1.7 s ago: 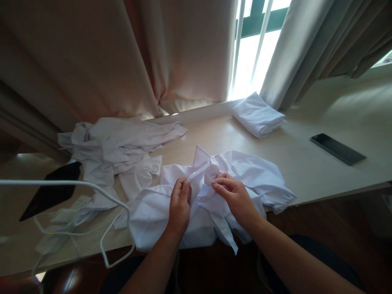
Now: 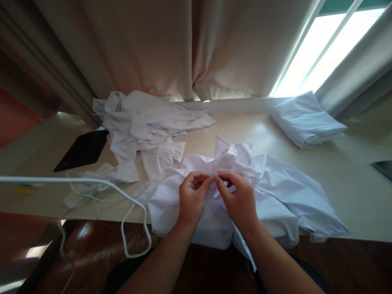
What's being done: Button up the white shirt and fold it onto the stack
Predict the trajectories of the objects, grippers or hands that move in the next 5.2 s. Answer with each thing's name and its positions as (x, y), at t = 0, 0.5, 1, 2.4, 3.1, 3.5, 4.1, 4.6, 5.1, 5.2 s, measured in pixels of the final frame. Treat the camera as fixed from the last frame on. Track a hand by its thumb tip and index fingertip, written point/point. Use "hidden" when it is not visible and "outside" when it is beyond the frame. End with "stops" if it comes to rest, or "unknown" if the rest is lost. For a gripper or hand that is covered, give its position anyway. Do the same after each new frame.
left hand: (213, 178)/(209, 177) (217, 185)/(216, 185) (212, 175)/(210, 176) (211, 180)/(210, 180) (215, 184)/(213, 182) stops
right hand: (218, 179)/(214, 177) (224, 186)/(219, 185) (219, 179)/(216, 179) (218, 184)/(213, 183) (220, 186)/(219, 184) stops

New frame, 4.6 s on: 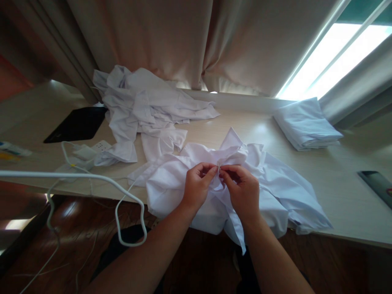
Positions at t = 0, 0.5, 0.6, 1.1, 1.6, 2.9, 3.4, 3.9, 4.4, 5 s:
right hand: (223, 172)/(220, 169) (224, 171)/(222, 168) (224, 171)/(222, 168) (224, 171)/(223, 168) (224, 171)/(222, 168) (221, 170)/(219, 167) (219, 170)/(218, 168) (218, 171)/(217, 168) (216, 172)/(215, 169) (214, 174)/(214, 170)

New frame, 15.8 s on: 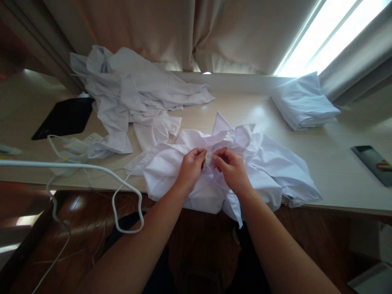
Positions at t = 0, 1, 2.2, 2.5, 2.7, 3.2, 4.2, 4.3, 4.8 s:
left hand: (209, 151)/(210, 155) (210, 151)/(208, 158) (209, 150)/(206, 158) (210, 150)/(207, 161) (210, 148)/(208, 159) (219, 167)/(214, 159) (191, 170)/(196, 164) (191, 169)/(197, 162) (191, 160)/(193, 158)
right hand: (213, 156)/(214, 158) (216, 157)/(217, 160) (223, 151)/(220, 162) (217, 153)/(219, 162) (218, 153)/(220, 163) (253, 139)/(251, 144) unknown

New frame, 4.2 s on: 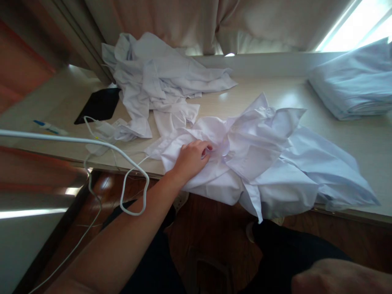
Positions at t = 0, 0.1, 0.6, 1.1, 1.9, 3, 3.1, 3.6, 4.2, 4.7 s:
white button-up shirt: (248, 162) (249, 162) (245, 158) (242, 159) (236, 157) stops
left hand: (208, 155)/(213, 150) (208, 155)/(214, 147) (209, 144)/(211, 142) (217, 148)/(221, 145) (220, 143)/(221, 139) (218, 148)/(220, 145) (218, 148)/(220, 145) (217, 139)/(218, 138) (220, 144)/(222, 143) (220, 146)/(220, 143)

